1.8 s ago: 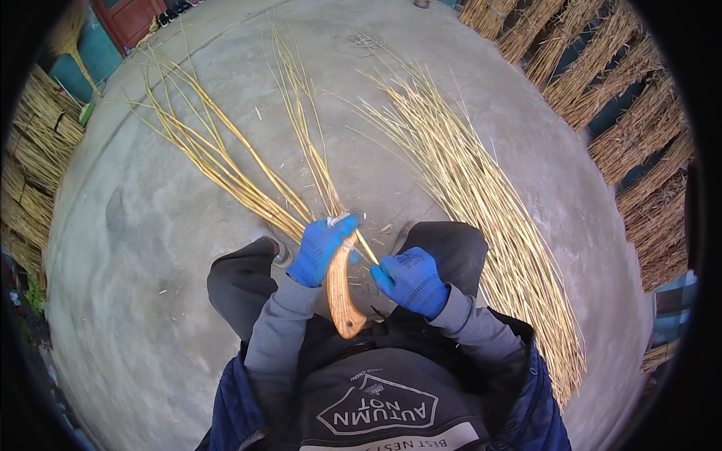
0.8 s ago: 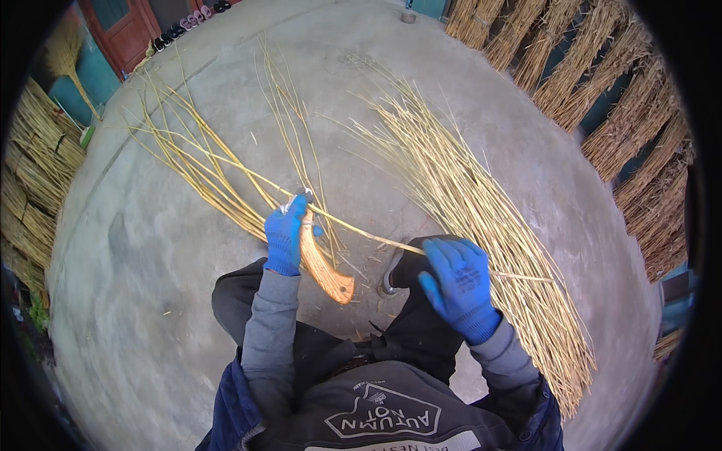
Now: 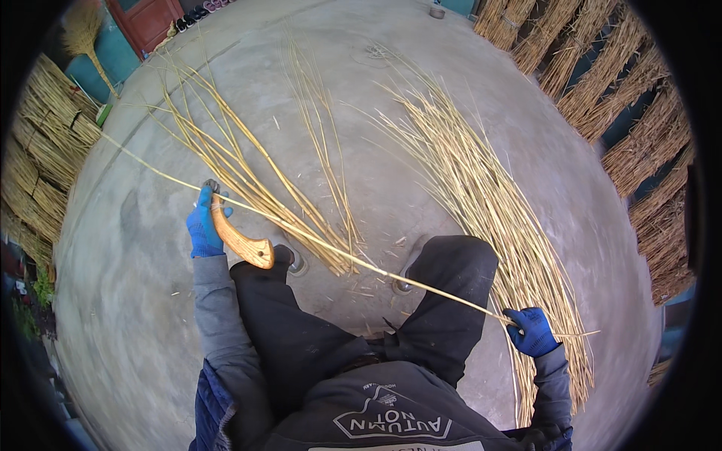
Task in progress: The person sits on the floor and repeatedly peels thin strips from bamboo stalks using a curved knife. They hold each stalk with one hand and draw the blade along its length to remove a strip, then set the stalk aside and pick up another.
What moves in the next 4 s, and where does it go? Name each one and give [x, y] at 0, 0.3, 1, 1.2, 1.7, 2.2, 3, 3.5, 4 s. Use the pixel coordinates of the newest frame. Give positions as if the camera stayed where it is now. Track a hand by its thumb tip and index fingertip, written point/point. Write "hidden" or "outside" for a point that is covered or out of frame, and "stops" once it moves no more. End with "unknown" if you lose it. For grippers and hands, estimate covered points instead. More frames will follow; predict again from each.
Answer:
curved knife with wooden handle: [227, 232] [315, 254] [148, 243] [186, 243] [277, 243] [318, 255] [349, 250] [288, 239] [282, 257]
thin bamboo stalk: [333, 249] [334, 222] [509, 203] [501, 194] [515, 243] [519, 261] hidden hidden hidden
thin bamboo stalk: hidden hidden hidden hidden hidden hidden hidden [320, 139] [328, 152]
left hand: [206, 190]/[213, 184] [300, 194]/[309, 193] [129, 217]/[135, 212] [167, 206]/[173, 200] [281, 193]/[288, 190] [339, 209]/[340, 213] [370, 254]/[363, 238] [299, 240]/[295, 230] [293, 258]/[297, 258]
right hand: [511, 327]/[507, 311] [403, 286]/[400, 258] [574, 311]/[576, 304] [565, 307]/[566, 302] [545, 317]/[543, 318] [509, 260]/[515, 255] [377, 250]/[371, 232] [377, 216]/[376, 214] [353, 234]/[361, 233]

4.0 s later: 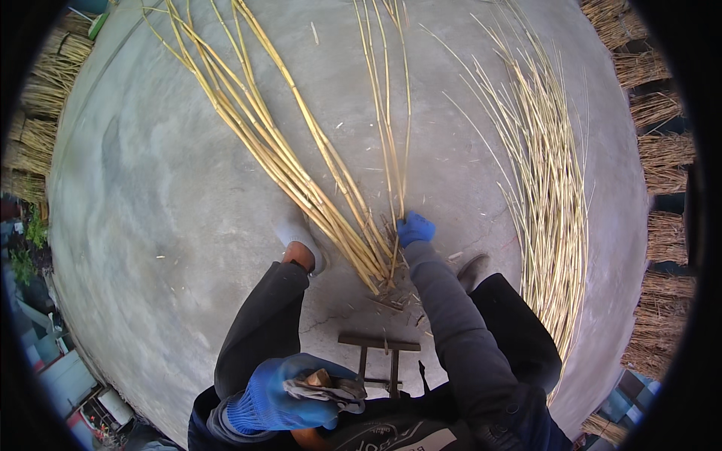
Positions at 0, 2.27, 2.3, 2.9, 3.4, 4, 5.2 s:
curved knife with wooden handle: [316, 390] [378, 446] [380, 449] [380, 430] [196, 317] [345, 353] [108, 268]
thin bamboo stalk: [407, 124] hidden hidden hidden outside outside [529, 405]
left hand: [338, 410]/[338, 386] outside/[395, 436] outside/[401, 439] [418, 411]/[416, 391] [136, 271]/[149, 236] [329, 310]/[337, 297] [72, 246]/[80, 224]
right hand: [396, 219]/[406, 220] [408, 427]/[422, 419] [407, 429]/[421, 421] [411, 428]/[425, 414] [506, 415]/[511, 414] [449, 394]/[454, 392] [570, 394]/[572, 392]

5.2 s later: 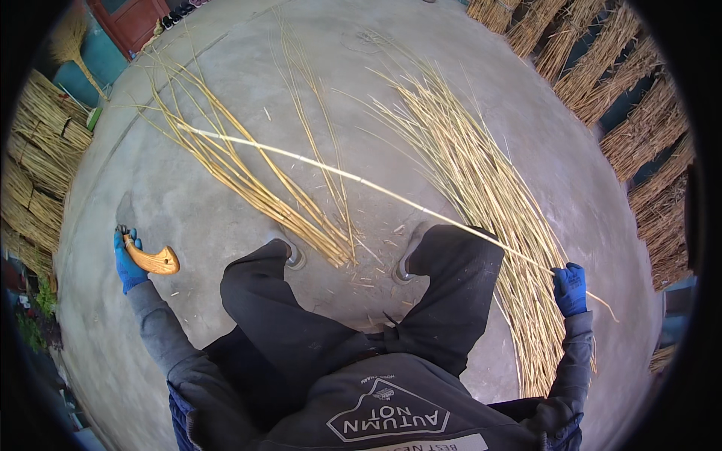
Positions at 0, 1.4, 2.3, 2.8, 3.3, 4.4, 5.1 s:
curved knife with wooden handle: [141, 258] [309, 250] [282, 240] [273, 249] [318, 313] [334, 319] [313, 295]
thin bamboo stalk: [400, 198] [523, 250] hidden hidden hidden hidden hidden
thin bamboo stalk: hidden hidden [340, 155] [332, 151] [361, 127] [360, 172] [276, 148]
left hand: [118, 232]/[124, 226] [324, 202]/[327, 207] [296, 242]/[292, 233] [284, 215]/[282, 216] [348, 293]/[342, 284] [363, 315]/[344, 306] [320, 238]/[312, 235]
right hand: [556, 277]/[554, 272] [524, 262]/[524, 261] [352, 239]/[362, 240] [359, 224]/[359, 228] [373, 211]/[360, 209] [367, 222]/[353, 216] [331, 288]/[329, 272]

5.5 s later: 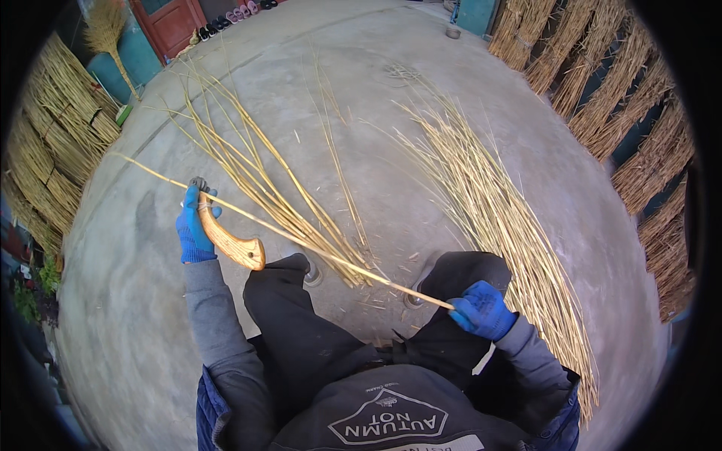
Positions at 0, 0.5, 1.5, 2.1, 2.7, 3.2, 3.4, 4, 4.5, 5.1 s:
curved knife with wooden handle: [218, 235] [331, 263] [262, 245] [237, 253] [313, 255] [325, 256] [326, 246] [298, 250] stops
thin bamboo stalk: [299, 241] [337, 224] [372, 255] [503, 211] [524, 263] [510, 285] hidden hidden hidden hidden
thin bamboo stalk: hidden hidden hidden hidden hidden hidden hidden [346, 183] [352, 179] [347, 166]
left hand: [193, 187]/[202, 181] [313, 208]/[320, 204] [244, 206]/[251, 200] [222, 211]/[228, 206] [317, 212]/[324, 212] [342, 213]/[346, 218] [336, 200]/[339, 205] [302, 249]/[305, 245] [301, 250]/[304, 244] [311, 215]/[307, 219]
right hand: [450, 314]/[451, 306] [380, 261]/[376, 241] [445, 288]/[445, 284] [547, 297]/[548, 293] [547, 330]/[546, 329] [509, 293]/[509, 293] [485, 228]/[487, 228] [361, 243]/[372, 242] [383, 258]/[389, 256] [382, 248]/[382, 250]

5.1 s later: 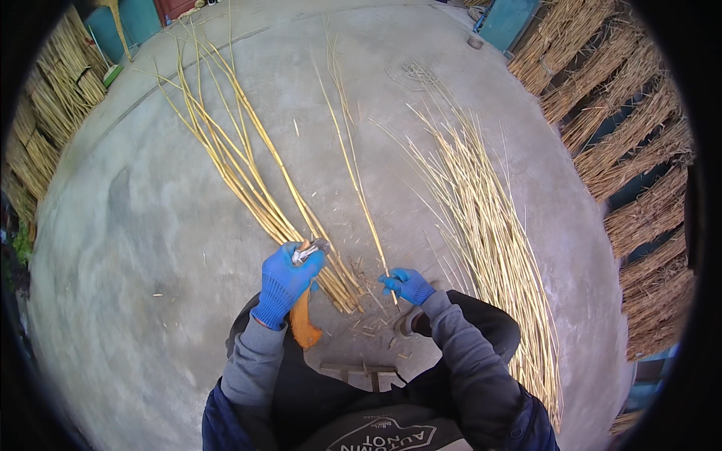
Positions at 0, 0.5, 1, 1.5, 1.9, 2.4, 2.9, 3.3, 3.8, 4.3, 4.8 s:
curved knife with wooden handle: [300, 300] [342, 369] [362, 389] [366, 380] [366, 382] [364, 390] [368, 397] [367, 399] [376, 410] [363, 373] [245, 255]
thin bamboo stalk: [357, 180] [424, 156] [413, 184] [441, 197] [417, 206] [425, 225] [435, 239] [438, 238] [459, 241] [410, 207] [285, 233]
left hand: [318, 255]/[311, 254] [377, 358]/[367, 338] [395, 385]/[381, 362] [387, 382]/[373, 364] [388, 385]/[371, 370] [385, 394]/[371, 379] [385, 404]/[368, 391] [384, 405]/[367, 393] [390, 419]/[373, 405] [414, 342]/[394, 322] [224, 182]/[236, 175]
right hand: [385, 282]/[382, 282] [428, 307]/[412, 299] [412, 347]/[398, 336] [401, 353]/[384, 344] [386, 351]/[381, 351] [396, 340]/[396, 345] [427, 300]/[422, 295] [430, 301]/[426, 293] [452, 289]/[446, 282] [432, 323]/[430, 297] [430, 364]/[435, 355]

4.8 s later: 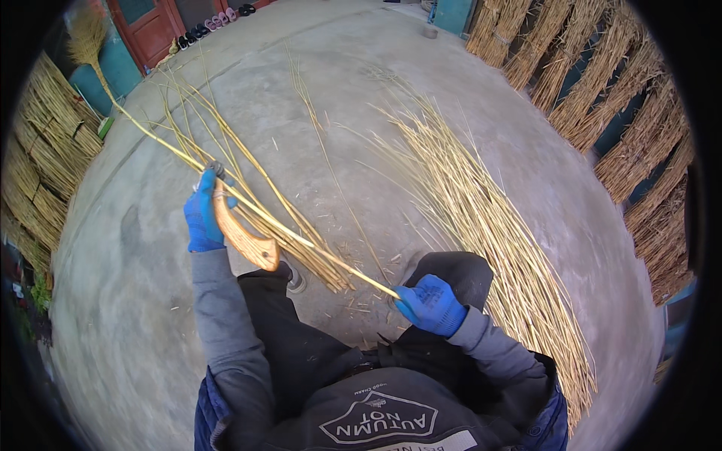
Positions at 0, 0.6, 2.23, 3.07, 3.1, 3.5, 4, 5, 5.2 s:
curved knife with wooden handle: [230, 228] [325, 252] [294, 257] [297, 251] [296, 252] [289, 255] [297, 275] [345, 330] [356, 336]
thin bamboo stalk: [265, 218] [294, 190] [517, 291] hidden hidden hidden hidden hidden hidden
thin bamboo stalk: [341, 192] [341, 192] [341, 192] [338, 173] [336, 175] [329, 175] [318, 150] [390, 193] [404, 201]
left hand: [209, 174]/[218, 171] [302, 194]/[307, 193] [303, 213]/[307, 208] [310, 238]/[311, 239] [309, 242]/[310, 242] [299, 245]/[302, 244] [311, 233]/[312, 235] [370, 330]/[355, 323] [372, 340]/[357, 331]
right hand: [398, 304]/[399, 294] [351, 238]/[351, 226] [555, 340]/[559, 334] [379, 263]/[383, 264] [379, 267]/[382, 268] [374, 272]/[378, 273] [349, 245]/[353, 248] [367, 277]/[369, 275] [374, 288]/[374, 282]

